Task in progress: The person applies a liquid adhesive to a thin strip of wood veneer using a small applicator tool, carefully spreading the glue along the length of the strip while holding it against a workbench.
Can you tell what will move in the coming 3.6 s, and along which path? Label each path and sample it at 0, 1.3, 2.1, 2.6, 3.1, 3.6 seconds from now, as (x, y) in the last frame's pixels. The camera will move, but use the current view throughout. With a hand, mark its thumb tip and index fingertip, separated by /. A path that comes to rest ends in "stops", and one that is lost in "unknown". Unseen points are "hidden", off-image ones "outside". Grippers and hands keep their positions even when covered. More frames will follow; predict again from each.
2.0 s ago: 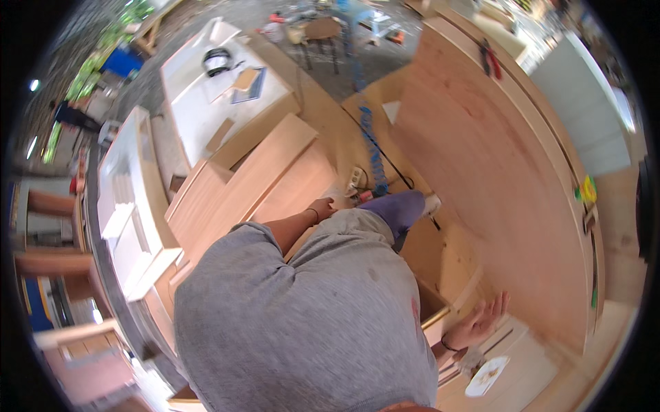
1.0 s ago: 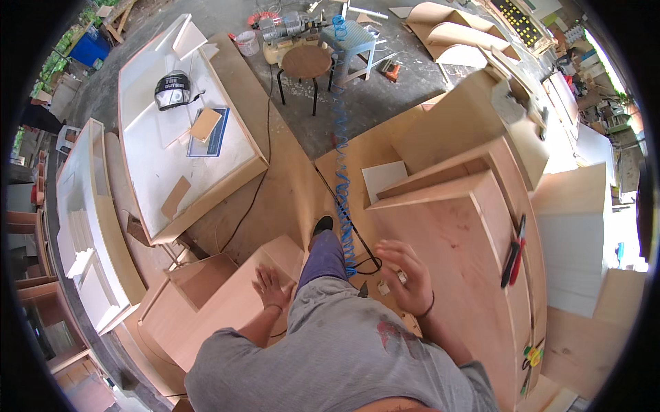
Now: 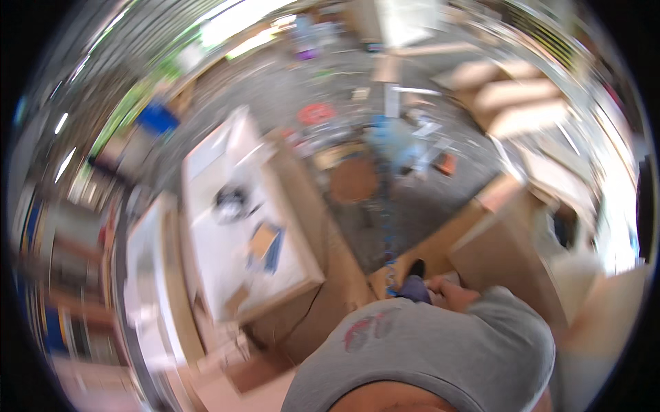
left hand: (317, 349)/(303, 344) (474, 133)/(470, 134) (472, 119)/(467, 119) (550, 100)/(549, 102) (522, 117)/(517, 117) (592, 125)/(589, 127)
right hand: (425, 291)/(430, 293) (442, 266)/(443, 279) (528, 171)/(527, 179) (541, 167)/(538, 171) (578, 176)/(577, 180) (599, 181)/(601, 182)

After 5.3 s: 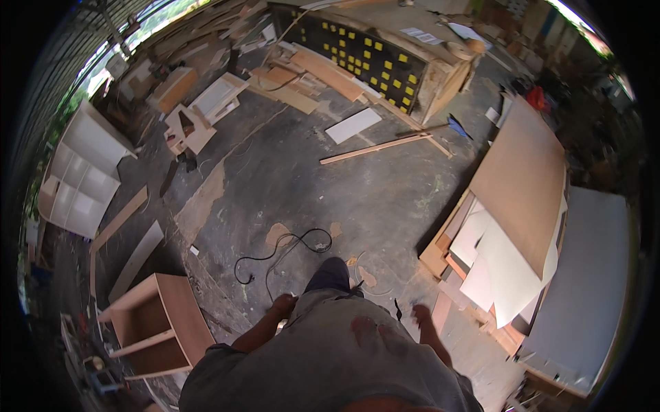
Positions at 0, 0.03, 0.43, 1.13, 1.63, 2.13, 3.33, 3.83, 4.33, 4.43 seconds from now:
long thin wood veneer strip: (280, 39) (280, 39) (280, 39) (280, 39) (280, 39) (280, 39) (244, 31) (225, 26) (229, 49) (220, 55)
left hand: (290, 309)/(288, 307) (290, 299)/(288, 299) (278, 254)/(278, 258) (270, 171)/(269, 177) (258, 135)/(257, 139) (239, 87)/(239, 91) (228, 58)/(226, 70) (219, 41)/(217, 38) (260, 57)/(260, 50) (262, 71)/(260, 64)
right hand: (406, 306)/(405, 308) (408, 290)/(406, 291) (378, 201)/(376, 199) (368, 135)/(368, 136) (316, 79)/(317, 82) (306, 39)/(306, 43) (260, 2)/(257, 6) (234, 15)/(231, 19) (195, 43)/(189, 51) (187, 50)/(181, 59)

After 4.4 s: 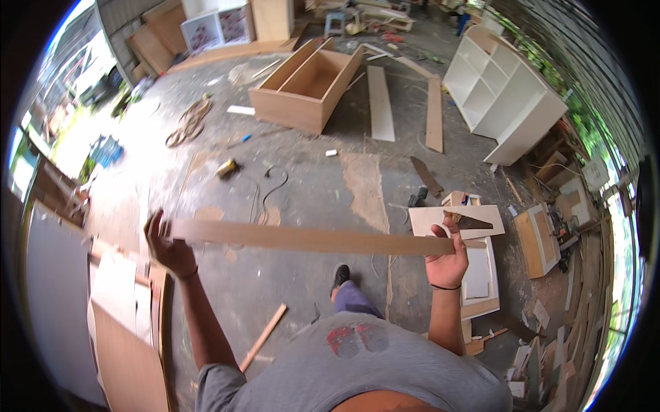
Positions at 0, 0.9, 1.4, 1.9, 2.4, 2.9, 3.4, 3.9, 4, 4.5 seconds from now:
long thin wood veneer strip: (294, 238) (260, 113) (238, 91) (248, 46) (253, 36) (262, 35) (276, 25) (299, 16) (305, 17) (324, 6)
left hand: (171, 223)/(159, 213) (226, 142)/(219, 146) (202, 96)/(193, 96) (192, 69)/(189, 69) (198, 50)/(196, 52) (225, 30)/(225, 31) (255, 13)/(255, 10) (278, 2)/outside (283, 0)/outside outside
right hand: (463, 237)/(450, 219) (334, 59)/(332, 62) (298, 49)/(298, 54) (272, 28)/(272, 29) (268, 24)/(271, 25) (290, 27)/(291, 29) (314, 11)/(314, 13) (328, 1)/(331, 4) (334, 5)/(338, 8) outside

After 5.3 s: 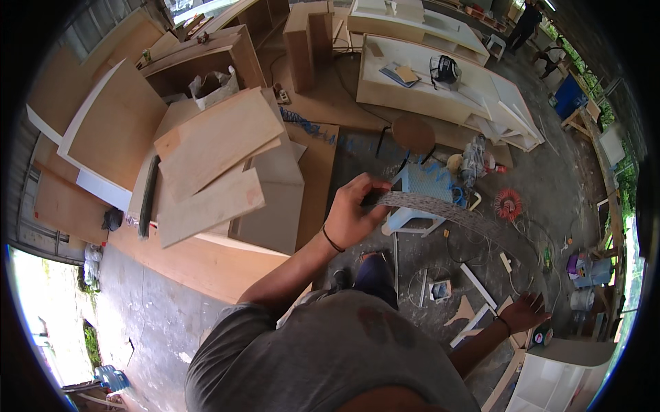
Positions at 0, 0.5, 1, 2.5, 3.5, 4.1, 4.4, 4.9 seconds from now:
long thin wood veneer strip: (464, 217) (461, 107) (423, 49) outside outside outside outside (287, 13)
left hand: (384, 207)/(386, 186) (399, 69)/(404, 56) (362, 20)/(366, 8) outside outside (232, 3)/(235, 1) outside outside
right hand: (548, 312)/(543, 299) (535, 201)/(536, 200) (527, 123)/(525, 122) outside outside outside outside (295, 32)/(294, 33)

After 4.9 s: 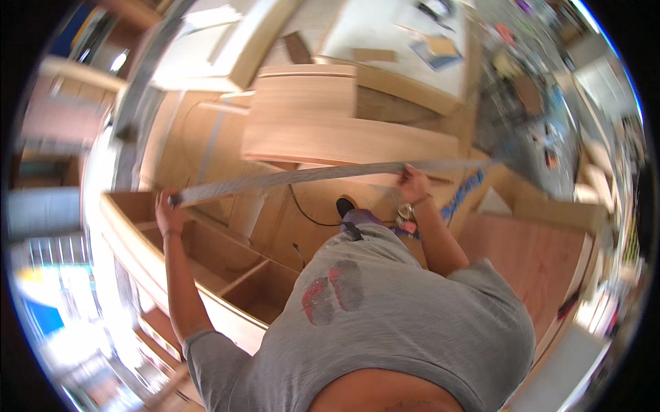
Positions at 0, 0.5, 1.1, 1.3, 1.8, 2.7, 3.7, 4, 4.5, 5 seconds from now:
long thin wood veneer strip: (335, 171) (348, 164) (349, 162) (363, 164) (326, 155) (342, 126) (316, 133) (375, 132) stops
plastic-wrapped glue bottle: (348, 400) (348, 400) (348, 400) (348, 400) (348, 400) (348, 400) (361, 389) (348, 394) (358, 298) (306, 170)
white glue-stained spreader: outside outside outside outside outside outside outside outside (353, 344) (287, 150)
left hand: (174, 203)/(171, 195) (185, 156)/(184, 150) (220, 159)/(221, 150) (226, 156)/(229, 151) (270, 160)/(267, 140) (279, 136)/(283, 123) (284, 165)/(283, 134) (294, 185)/(298, 154) (315, 280)/(358, 252) (309, 196)/(335, 159)
right hand: (406, 164)/(407, 165) (381, 170)/(381, 171) (354, 226)/(355, 225) (347, 246)/(348, 246) (328, 272)/(330, 271) (329, 361)/(333, 361) (377, 403)/(366, 409) (388, 376)/(392, 387) (357, 308)/(387, 310) (314, 203)/(362, 198)

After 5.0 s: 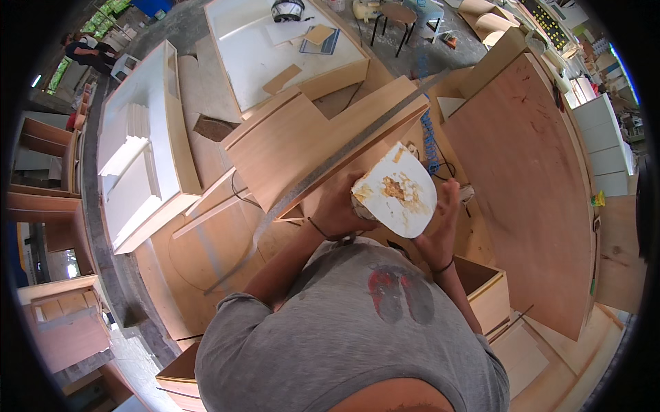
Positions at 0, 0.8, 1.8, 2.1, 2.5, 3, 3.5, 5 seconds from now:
plastic-wrapped glue bottle: (364, 204) (348, 182) (372, 136) (374, 135) (371, 133) (370, 133) (358, 129) (265, 134)
white glue-stained spreader: (396, 191) (495, 154) (446, 179) (441, 180) (434, 177) (436, 175) (505, 114) (485, 111)
left hand: (377, 222)/(373, 177) (343, 217)/(349, 166) (345, 151)/(357, 111) (348, 153)/(358, 111) (347, 149)/(360, 109) (352, 149)/(362, 110) (348, 151)/(354, 106) (277, 152)/(245, 150)
right hand: (406, 220)/(433, 184) (505, 191)/(511, 182) (429, 191)/(418, 180) (427, 191)/(415, 182) (422, 189)/(411, 176) (420, 184)/(410, 173) (467, 141)/(462, 123) (532, 187)/(518, 145)

